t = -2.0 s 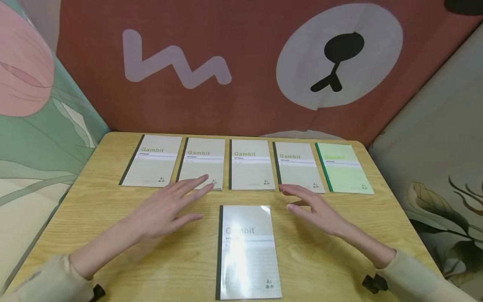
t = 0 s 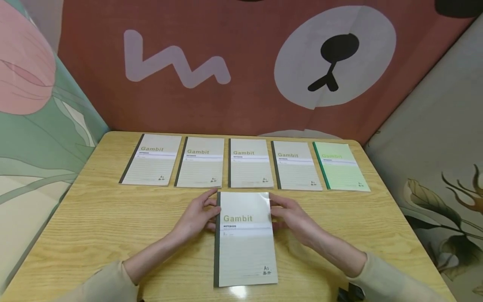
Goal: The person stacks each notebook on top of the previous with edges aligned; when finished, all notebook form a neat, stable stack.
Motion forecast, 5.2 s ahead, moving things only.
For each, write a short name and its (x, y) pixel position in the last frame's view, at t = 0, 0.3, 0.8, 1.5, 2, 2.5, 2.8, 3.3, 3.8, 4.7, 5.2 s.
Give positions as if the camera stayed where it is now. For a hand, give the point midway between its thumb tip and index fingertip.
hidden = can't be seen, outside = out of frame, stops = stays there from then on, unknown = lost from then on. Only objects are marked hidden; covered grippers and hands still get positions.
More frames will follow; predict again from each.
white Gambit notebook with black spine: (245, 237) (248, 221) (250, 183) (251, 158) stops
left hand: (221, 199) (220, 186) (224, 156) (231, 152) (232, 152) (232, 152) (232, 151) (233, 149) (233, 149) (282, 153) (286, 156)
right hand: (270, 202) (271, 192) (273, 163) (274, 151) (272, 150) (270, 151) (270, 152) (270, 152) (271, 152) (320, 151) (321, 155)

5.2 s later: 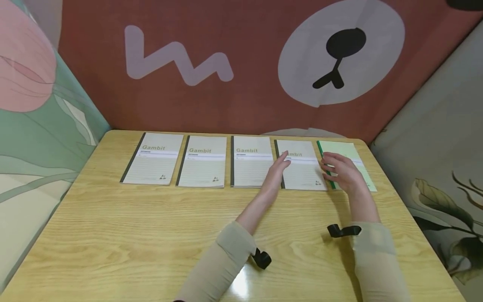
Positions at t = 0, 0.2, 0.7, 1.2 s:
white Gambit notebook with black spine: (300, 164) (300, 164) (305, 159) (285, 147)
left hand: (290, 155) (286, 155) (284, 160) (262, 150)
right hand: (326, 154) (328, 154) (326, 158) (308, 148)

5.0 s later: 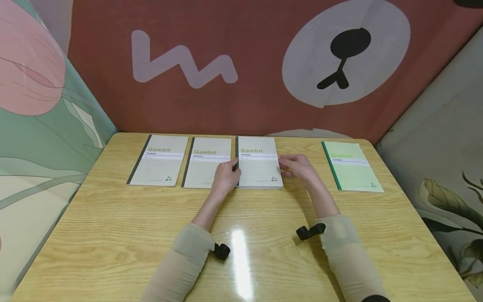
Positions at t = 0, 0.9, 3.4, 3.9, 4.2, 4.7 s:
green Gambit notebook: (352, 165) (352, 165) (352, 165) (351, 163) (341, 157) (293, 149)
left hand: (239, 163) (239, 163) (333, 162) (335, 168) (322, 160) (271, 152)

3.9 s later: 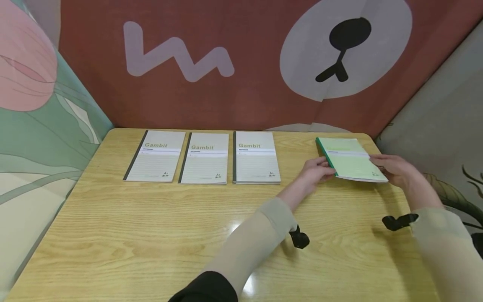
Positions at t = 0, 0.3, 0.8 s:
green Gambit notebook: (350, 159) (340, 152) (291, 145)
left hand: (334, 163) (320, 155) (268, 147)

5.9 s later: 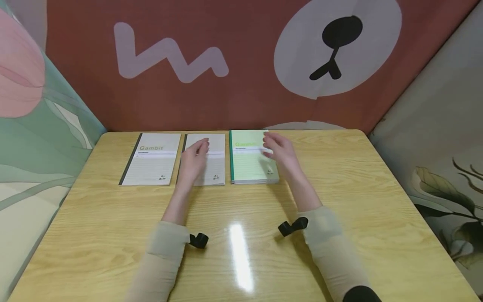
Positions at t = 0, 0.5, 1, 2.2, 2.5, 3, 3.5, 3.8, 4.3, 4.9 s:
white Gambit notebook with black spine: (204, 159) (204, 159) (202, 159) (196, 152) (208, 146) (242, 145) (252, 149) (253, 151) stops
left hand: (209, 141) (179, 142) (177, 144) (173, 147) (186, 144) (219, 144) (228, 147) (230, 150) stops
right hand: (267, 135) (223, 141) (221, 145) (224, 153) (236, 147) (269, 145) (277, 148) stops

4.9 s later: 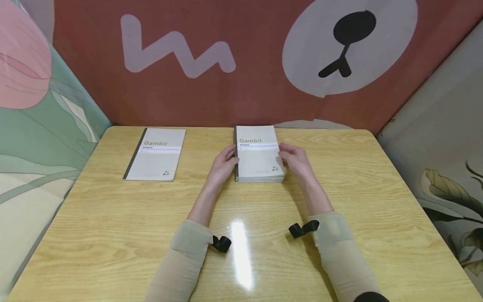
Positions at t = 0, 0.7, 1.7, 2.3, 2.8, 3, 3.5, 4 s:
left hand: (238, 150) (238, 150) (238, 150) (208, 136) (141, 138) (127, 141) (125, 144) (137, 153)
right hand: (282, 148) (283, 148) (284, 149) (276, 136) (201, 138) (185, 141) (175, 139) (179, 155)

